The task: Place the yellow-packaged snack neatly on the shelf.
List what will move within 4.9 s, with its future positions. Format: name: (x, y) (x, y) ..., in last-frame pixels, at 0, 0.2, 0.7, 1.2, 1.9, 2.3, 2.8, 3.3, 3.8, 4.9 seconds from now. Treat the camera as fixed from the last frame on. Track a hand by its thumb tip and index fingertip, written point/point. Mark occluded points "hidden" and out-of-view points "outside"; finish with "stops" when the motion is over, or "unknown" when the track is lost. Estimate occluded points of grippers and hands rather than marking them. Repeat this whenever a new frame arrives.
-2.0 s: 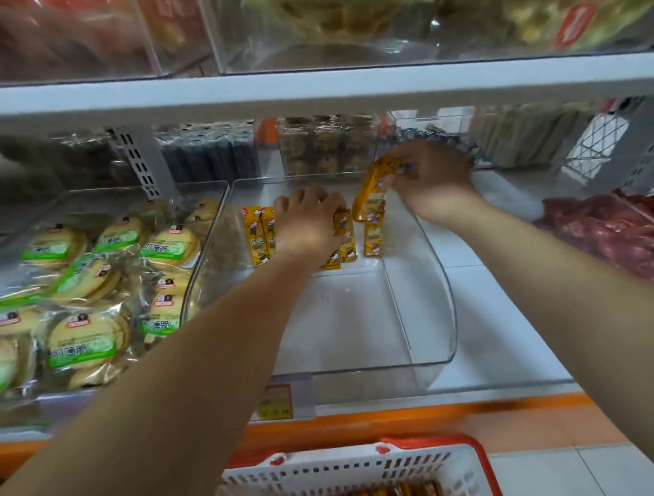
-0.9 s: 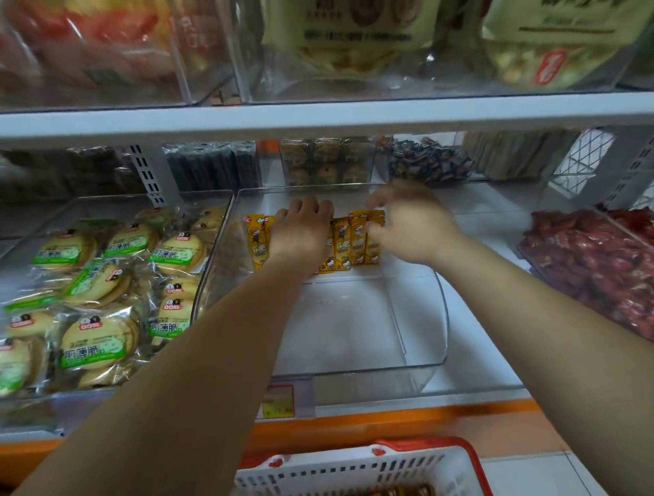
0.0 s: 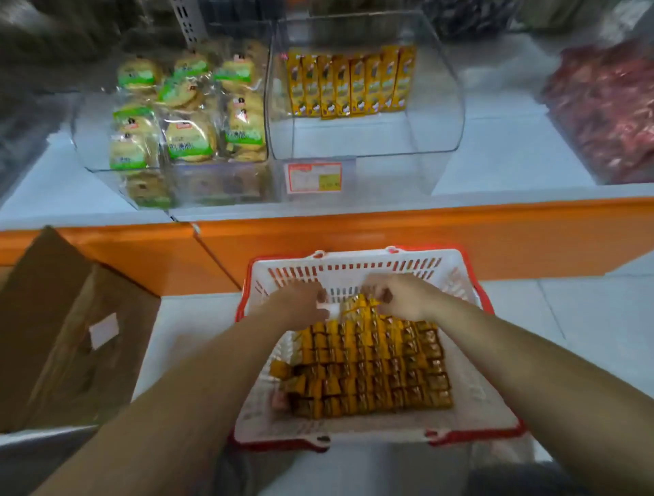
yellow snack packet: hidden hidden hidden hidden (350, 299) (399, 308) (408, 250) (383, 215) (385, 218) (376, 209)
yellow snack packet: hidden hidden hidden hidden hidden hidden hidden hidden (366, 222) (342, 207)
yellow snack packet: hidden hidden hidden hidden (318, 313) (348, 305) (359, 242) (340, 222) (328, 227) hidden
yellow snack packet: hidden hidden hidden hidden (310, 296) (330, 270) (332, 190) (301, 180) (301, 192) hidden
left hand: (328, 311)/(323, 300) (326, 325)/(319, 311) (330, 326)/(320, 325) (315, 325)/(317, 322) (327, 309)/(318, 295) (346, 301)/(352, 251) (380, 197)/(358, 178) (358, 162)/(314, 164) (347, 198)/(311, 174) (366, 165)/(333, 144)
right hand: (378, 311)/(379, 306) (353, 324)/(353, 312) (335, 333)/(330, 314) (318, 330)/(329, 329) (350, 298)/(345, 291) (401, 302)/(370, 243) (396, 191)/(374, 195) (351, 198)/(340, 180) (380, 174)/(361, 170) (377, 183)/(374, 172)

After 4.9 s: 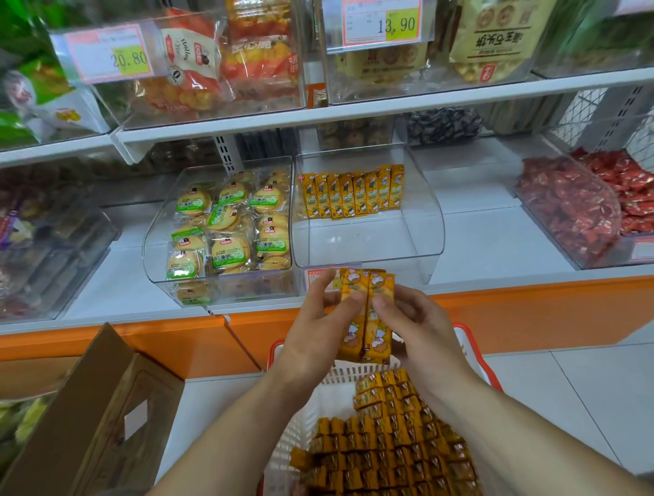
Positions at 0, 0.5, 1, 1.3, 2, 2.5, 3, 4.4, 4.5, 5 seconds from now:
yellow snack packet: (379, 317) (379, 307) (363, 262) (339, 206) (311, 206) stops
yellow snack packet: (353, 315) (352, 305) (308, 269) (252, 257) (259, 259) (288, 261) (327, 254) (323, 207) stops
yellow snack packet: hidden (327, 286) (283, 254) (231, 247) (240, 251) (268, 251) (315, 274) (284, 263) (287, 265) (290, 264)
yellow snack packet: hidden hidden hidden hidden hidden hidden (292, 279) (262, 261) stops
left hand: (368, 288)/(343, 262) (371, 297)/(339, 265) (324, 257)/(297, 231) (263, 242)/(238, 224) (268, 253)/(248, 231) (297, 246)/(285, 235) (316, 263)/(306, 248) (278, 252)/(263, 232) (282, 252)/(268, 232) (286, 252)/(271, 233)
right hand: (377, 301)/(375, 284) (381, 285)/(359, 286) (368, 248)/(347, 243) (335, 211)/(349, 190) (315, 200)/(317, 190) (297, 256)/(291, 238) (329, 271)/(326, 259) (322, 219)/(333, 214) (324, 218)/(334, 215) (325, 213)/(332, 209)

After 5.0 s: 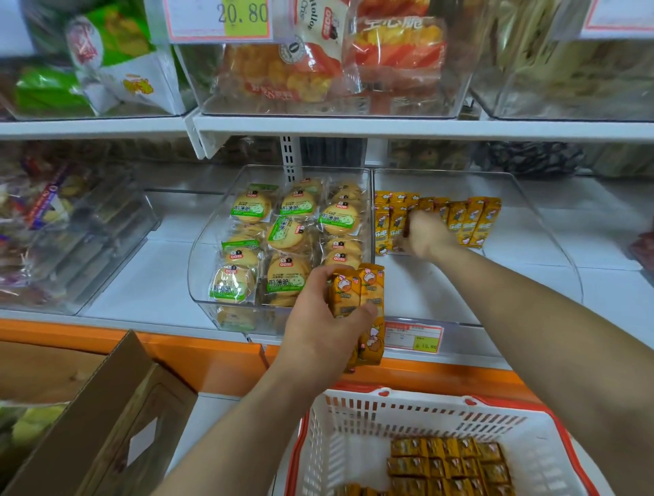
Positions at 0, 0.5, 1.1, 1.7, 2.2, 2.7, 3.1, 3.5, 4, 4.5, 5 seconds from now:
yellow snack packet: (372, 313) (430, 334) (454, 325) (444, 264) (411, 231) stops
yellow snack packet: (345, 305) (400, 335) (401, 337) (361, 315) (341, 301) (361, 306) (421, 334) (434, 327) (453, 293) (429, 232) (425, 231)
left hand: (373, 299)/(355, 270) (437, 330)/(426, 302) (456, 325)/(433, 307) (386, 289)/(372, 253) (362, 284)/(343, 262) (386, 284)/(368, 265) (454, 340)/(420, 304) (438, 323)/(410, 286) (425, 291)/(401, 270) (399, 315)/(367, 276) (401, 311)/(365, 278)
right hand: (396, 241)/(405, 237) (451, 316)/(447, 287) (485, 350)/(488, 341) (447, 265)/(459, 226) (419, 228)/(418, 204) (430, 230)/(443, 206) (439, 304)/(423, 288) (453, 349)/(461, 353) (455, 302)/(466, 255) (426, 240)/(437, 223) (425, 234)/(434, 233)

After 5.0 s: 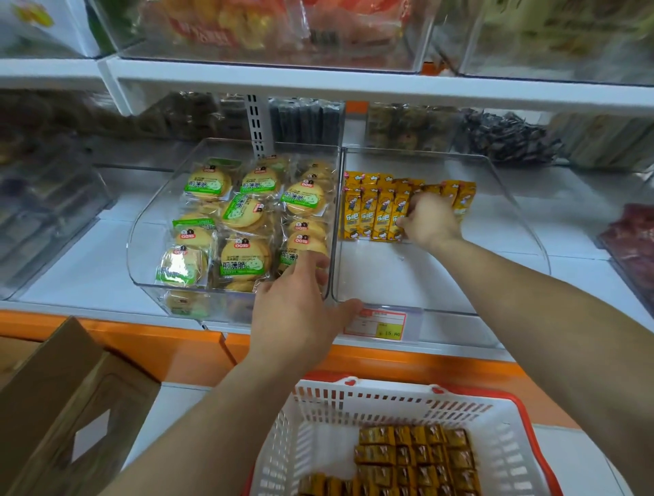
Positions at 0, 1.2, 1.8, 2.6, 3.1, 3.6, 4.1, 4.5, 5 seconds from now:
yellow snack packet: hidden hidden hidden hidden (391, 439) (406, 446) (436, 486) outside (536, 406)
yellow snack packet: hidden hidden hidden hidden hidden (388, 435) (417, 434) outside (422, 377)
yellow snack packet: hidden hidden hidden hidden hidden (386, 452) (400, 447) outside (379, 383)
left hand: (363, 296)/(327, 261) outside/(353, 473) (391, 450)/(373, 425) (375, 443)/(369, 422) (382, 473)/(372, 424) (385, 464)/(380, 417) (426, 468)/(406, 417) outside/(474, 457) (485, 434)/(434, 403)
right hand: (398, 219)/(407, 218) (420, 466)/(422, 456) (402, 453)/(410, 423) (384, 458)/(393, 426) (389, 451)/(388, 422) (400, 451)/(399, 432) (435, 456)/(430, 429) outside/(540, 466) (575, 404)/(587, 411)

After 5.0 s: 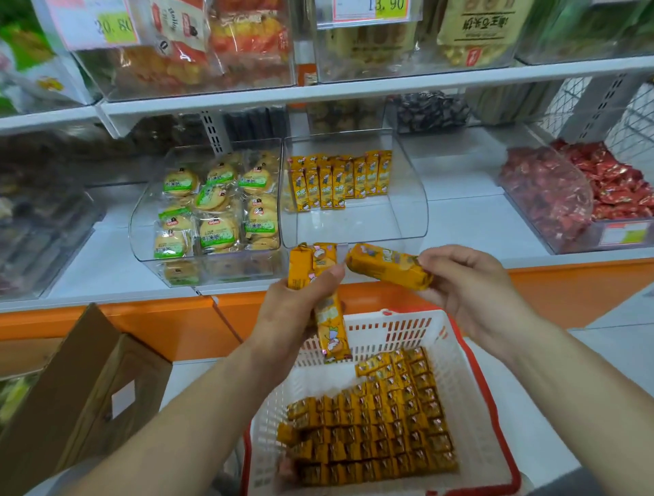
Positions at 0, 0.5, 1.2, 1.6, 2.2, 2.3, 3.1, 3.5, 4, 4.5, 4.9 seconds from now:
yellow snack packet: (389, 267) (358, 280) (356, 181) (352, 184) stops
yellow snack packet: (332, 327) (324, 305) (279, 259) (280, 260) (315, 275) (323, 257) (368, 184) stops
yellow snack packet: (325, 264) (328, 247) (280, 206) (280, 207) (306, 223) (304, 216) (288, 225) (284, 226) (289, 231) (337, 241) (333, 270)
yellow snack packet: (300, 271) (304, 252) (258, 218) (259, 218) (285, 233) (284, 230) (266, 221) (262, 223) (269, 226) (302, 232) (297, 223)
left hand: (349, 276)/(343, 285) (348, 262)/(334, 253) (294, 224)/(280, 217) (302, 224)/(283, 216) (327, 226)/(318, 235) (325, 221)/(322, 228) (295, 222)/(281, 209) (289, 227)/(276, 216) (293, 229)/(283, 220) (326, 242)/(323, 231) (324, 227)/(317, 224)
right hand: (415, 265)/(417, 264) (356, 292)/(357, 239) (360, 185)/(362, 161) (354, 188)/(360, 175) (307, 280)/(317, 248) (318, 265)/(321, 242) (364, 184)/(374, 161) (365, 177)/(369, 161) (357, 189)/(367, 175) (341, 223)/(339, 210) (322, 260)/(333, 245)

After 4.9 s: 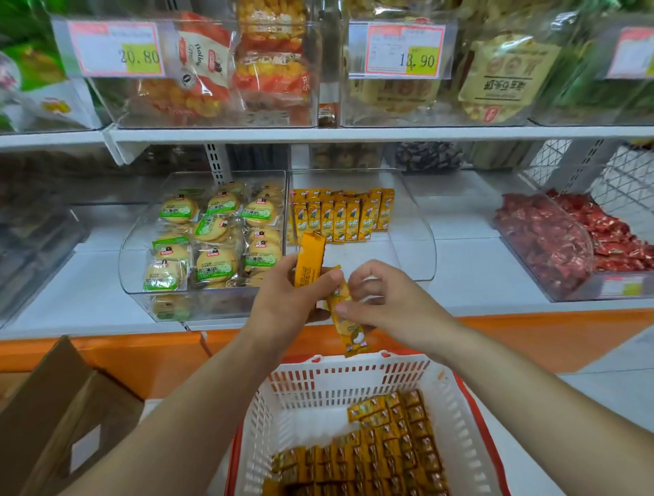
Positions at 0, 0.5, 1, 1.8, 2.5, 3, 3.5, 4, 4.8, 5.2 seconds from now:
yellow snack packet: (346, 317) (372, 280) (379, 280) (440, 269) (455, 248) (426, 210) (400, 187) (404, 217) stops
yellow snack packet: (309, 264) (332, 280) (332, 272) (379, 278) (394, 269) (380, 230) (378, 204) (380, 226) (379, 228) (380, 233)
left hand: (337, 270)/(329, 266) (334, 275)/(343, 262) (346, 279)/(326, 259) (388, 287)/(368, 246) (390, 240)/(377, 233) (388, 213)/(381, 205) (385, 192)/(369, 172) (393, 212)/(387, 189) (381, 225)/(382, 197) (384, 224)/(380, 197)
right hand: (335, 305)/(347, 290) (368, 272)/(366, 245) (372, 268)/(372, 238) (396, 253)/(393, 236) (406, 271)/(410, 231) (437, 219)/(447, 196) (411, 263)/(429, 225) (412, 263)/(422, 224) (413, 262)/(423, 225) (422, 234)/(438, 199)

